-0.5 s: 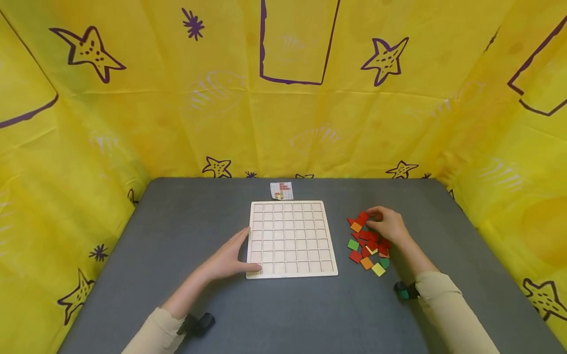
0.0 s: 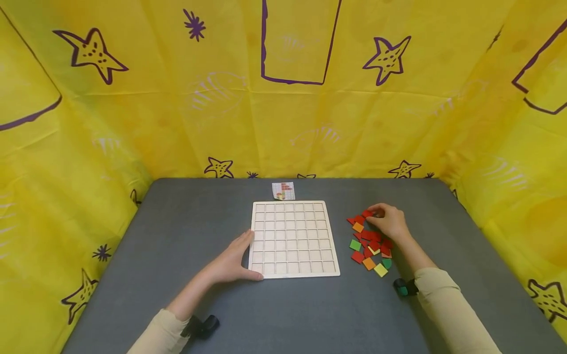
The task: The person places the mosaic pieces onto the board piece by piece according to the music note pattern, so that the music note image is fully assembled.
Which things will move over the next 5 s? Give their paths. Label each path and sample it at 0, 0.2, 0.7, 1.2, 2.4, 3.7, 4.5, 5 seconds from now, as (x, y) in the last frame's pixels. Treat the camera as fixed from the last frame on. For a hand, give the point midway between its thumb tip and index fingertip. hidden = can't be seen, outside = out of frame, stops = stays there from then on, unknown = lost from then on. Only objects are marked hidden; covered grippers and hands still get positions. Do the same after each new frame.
red square tile: (368, 213) (359, 207) (312, 204) (291, 208) stops
red triangle tile: (352, 220) (352, 220) hidden hidden hidden (352, 220) (347, 217) (315, 207)
right hand: (366, 215) (358, 209) (309, 207) (288, 209) (292, 203) (350, 222) (343, 219) (311, 210)

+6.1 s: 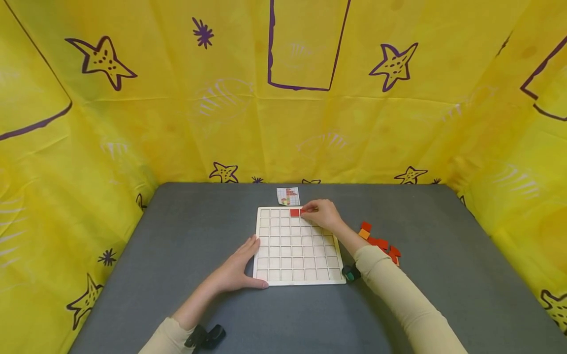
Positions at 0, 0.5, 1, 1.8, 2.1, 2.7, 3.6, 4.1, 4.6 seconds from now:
red square tile: (366, 227) (366, 227) (366, 227) (366, 226) (365, 224) (346, 219) (298, 222) stops
right hand: (299, 213) (321, 208) (360, 222) (367, 227) (364, 226) (344, 221) (296, 224) (294, 224) (327, 220)

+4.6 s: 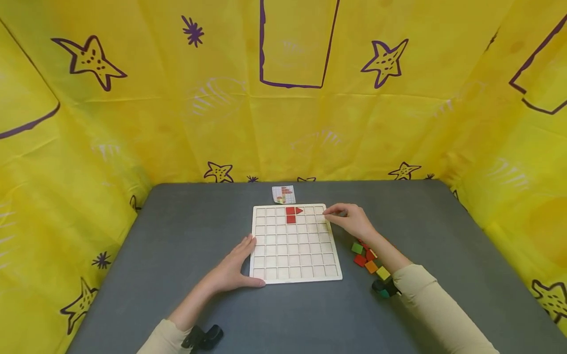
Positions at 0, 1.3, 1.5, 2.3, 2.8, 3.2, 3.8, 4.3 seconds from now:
red square tile: hidden (377, 238) (377, 234) (320, 220) (303, 219) stops
right hand: (323, 218) (378, 240) (376, 237) (319, 223) (300, 222) (299, 220) (328, 215) (357, 236)

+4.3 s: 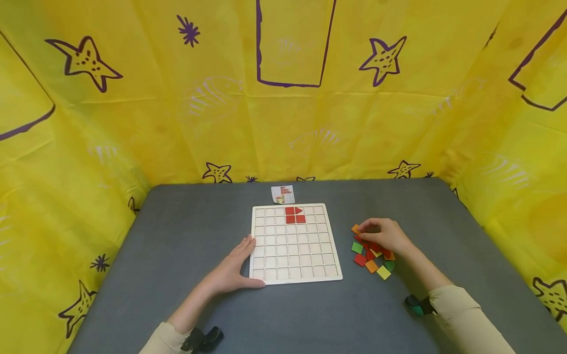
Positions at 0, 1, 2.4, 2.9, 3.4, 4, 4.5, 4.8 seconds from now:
red triangle tile: (359, 237) (359, 235) (310, 218) stops
red square tile: hidden hidden hidden hidden hidden (375, 244) (374, 245) (358, 240)
right hand: (357, 235) (355, 239) (305, 220) (309, 216) (349, 226) (372, 245) (371, 247) (355, 244)

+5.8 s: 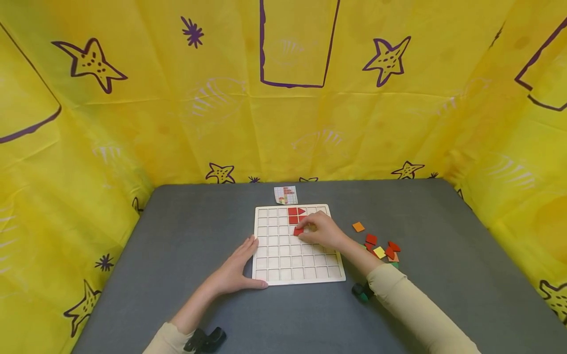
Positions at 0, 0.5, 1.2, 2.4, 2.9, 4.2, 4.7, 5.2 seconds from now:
red square tile: (371, 239) (371, 239) (371, 239) (372, 238) (364, 235) (305, 228) stops
right hand: (295, 235) (291, 233) (305, 230) (371, 240) (363, 237) (304, 230) (340, 232) (362, 255)

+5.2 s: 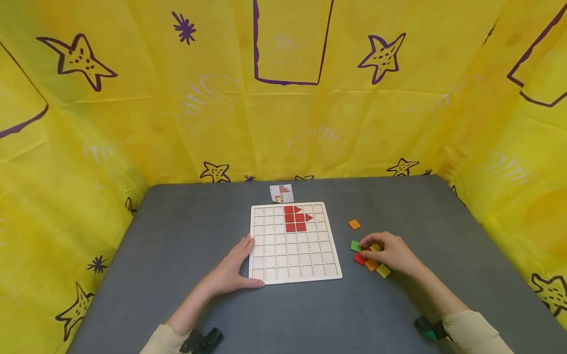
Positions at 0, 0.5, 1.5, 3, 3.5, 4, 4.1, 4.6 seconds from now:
red square tile: (359, 259) (360, 258) (330, 235) (311, 227) stops
right hand: (359, 252) (359, 263) (328, 239) (337, 225) (359, 241) stops

